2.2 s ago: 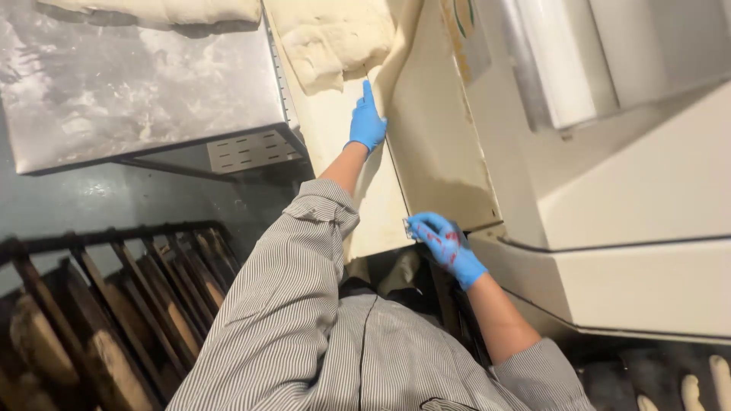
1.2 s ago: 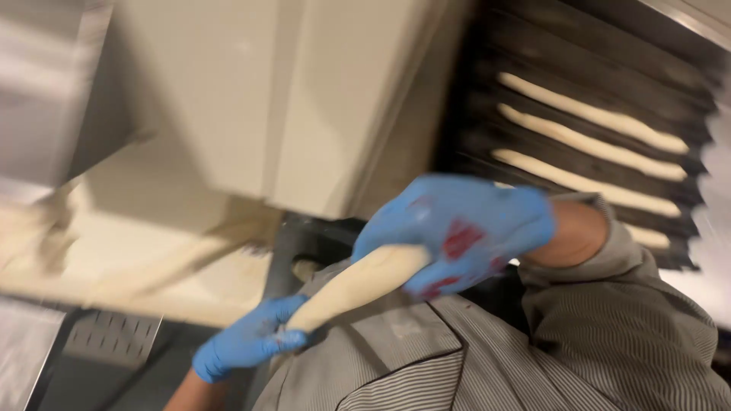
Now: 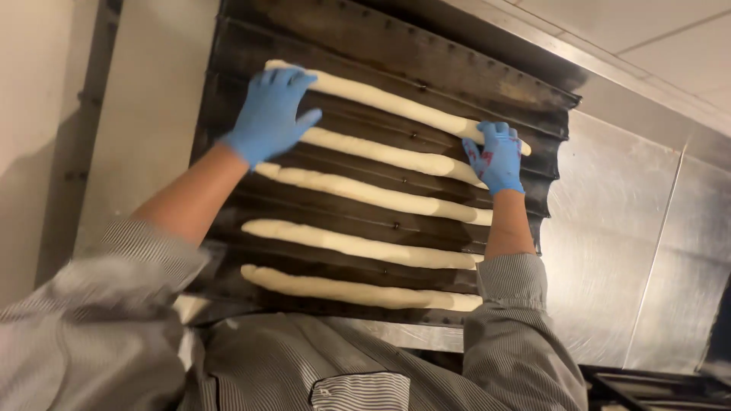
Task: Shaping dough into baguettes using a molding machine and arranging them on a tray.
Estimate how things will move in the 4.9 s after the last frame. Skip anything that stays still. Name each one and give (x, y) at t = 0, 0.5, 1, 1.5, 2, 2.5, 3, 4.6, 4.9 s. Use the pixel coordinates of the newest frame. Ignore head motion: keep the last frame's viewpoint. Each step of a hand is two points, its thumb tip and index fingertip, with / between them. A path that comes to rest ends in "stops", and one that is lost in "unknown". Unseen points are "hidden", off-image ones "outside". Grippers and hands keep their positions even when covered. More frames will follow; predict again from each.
long dough baguette: (394, 105) (280, 106) (280, 106) (280, 106) (280, 106) (280, 106) (280, 106) (254, 197) (311, 224)
long dough baguette: hidden hidden (43, 299) outside (15, 409) (199, 253) (297, 33) (232, 139) (303, 184)
dark grooved baguette tray: (383, 171) (383, 171) (383, 171) (383, 171) (383, 171) (383, 171) (383, 171) (249, 214) (298, 257)
left hand: (312, 124)/(308, 89) (111, 315)/(123, 307) outside outside outside outside outside unknown
right hand: (465, 140)/(478, 126) (252, 179)/(260, 186) outside outside (87, 397)/(96, 362) (371, 321)/(369, 281) (415, 126)/(428, 106) (295, 353)/(284, 345) outside

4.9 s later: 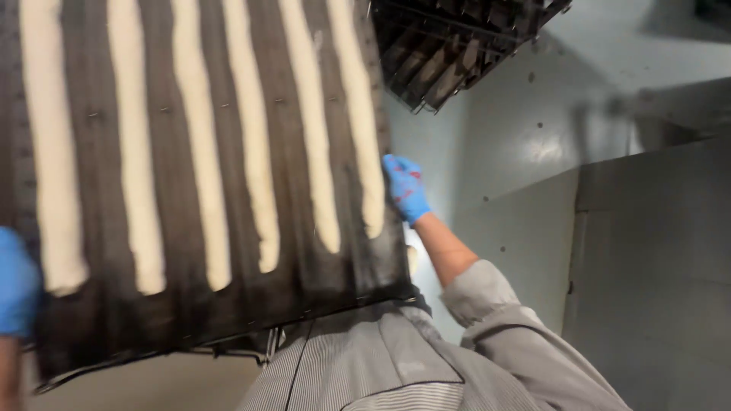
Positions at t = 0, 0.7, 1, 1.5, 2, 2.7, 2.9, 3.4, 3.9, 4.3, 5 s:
long dough baguette: (135, 143) (274, 120) (269, 130) (258, 121) (246, 76) hidden hidden hidden hidden hidden hidden
long dough baguette: (51, 143) (211, 112) (212, 130) (206, 120) (194, 78) hidden hidden hidden hidden hidden hidden
dark grooved baguette tray: (206, 166) (320, 107) (287, 107) (261, 93) (282, 56) outside outside stops
brown grooved baguette tray: hidden hidden hidden hidden hidden outside outside outside outside outside (227, 26)
right hand: (389, 159)/(384, 166) (466, 175)/(461, 182) (453, 160)/(448, 170) (428, 143)/(426, 153) (435, 123)/(425, 128) outside (299, 7)/(288, 23) (338, 1)/outside outside (338, 11)/(334, 10) (337, 82)/(348, 85)

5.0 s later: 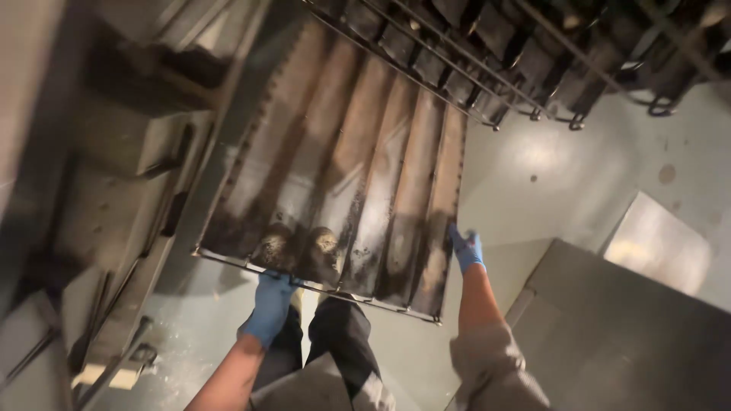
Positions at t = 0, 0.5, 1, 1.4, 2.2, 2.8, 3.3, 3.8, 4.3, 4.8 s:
brown grooved baguette tray: (348, 177) (236, 337) (176, 312) hidden outside hidden hidden outside stops
left hand: (296, 275)/(288, 269) (293, 315)/(283, 298) outside/(194, 384) outside outside outside outside outside outside outside

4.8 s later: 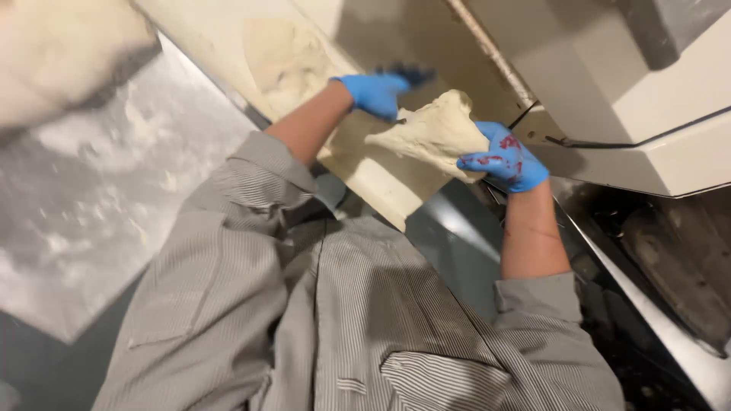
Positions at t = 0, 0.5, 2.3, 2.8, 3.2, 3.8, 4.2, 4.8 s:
lump of raw dough: (291, 74) (291, 74) (291, 74) (291, 74) (291, 74) (339, 126) (353, 137) (357, 145)
torn piece of dough: (434, 135) (486, 163) hidden hidden hidden hidden hidden hidden
torn piece of dough: hidden hidden hidden hidden hidden hidden (401, 89) (490, 130)
left hand: (399, 107)/(422, 79) outside unknown
right hand: (467, 164)/(453, 135) (528, 193)/(522, 167) unknown

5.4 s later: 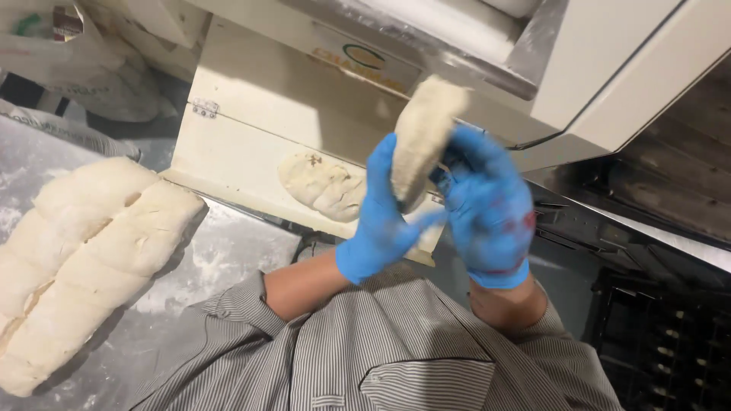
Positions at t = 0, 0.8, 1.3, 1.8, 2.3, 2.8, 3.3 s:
lump of raw dough: (323, 186) (323, 186) (323, 186) (323, 186) (344, 170) (347, 173) (295, 164)
torn piece of dough: (425, 135) (390, 246) outside hidden hidden hidden hidden
torn piece of dough: hidden hidden hidden hidden hidden (414, 222) (490, 224)
left hand: (456, 231)/(393, 145) (371, 256)/(371, 213) unknown
right hand: (451, 186)/(456, 134) (414, 253)/(399, 219) (525, 27)/outside (422, 141)/(425, 109) (348, 195)/(366, 179) (411, 219)/(405, 216) (525, 211)/(493, 201)

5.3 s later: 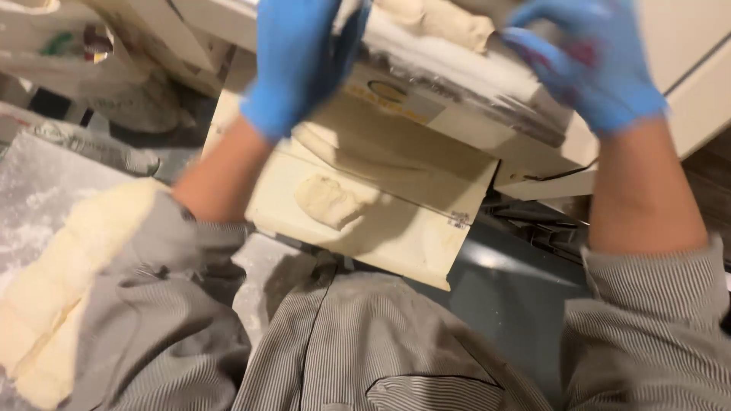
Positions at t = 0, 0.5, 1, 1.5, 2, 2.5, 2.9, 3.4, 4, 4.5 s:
lump of raw dough: (333, 200) (361, 212) (459, 271) (419, 262) (385, 203) (352, 36) (352, 36) hidden hidden hidden
long dough baguette: (354, 160) (354, 160) (354, 160) (354, 160) (354, 160) (354, 160) (293, 209) (341, 271) outside outside
right hand: (519, 46)/(523, 32) (495, 253)/(488, 249) (495, 242)/(449, 249) (483, 287)/(439, 244) (438, 218)/(428, 188) (402, 126)/(396, 84) (331, 231)/(334, 217) (351, 291)/(336, 275) outside outside

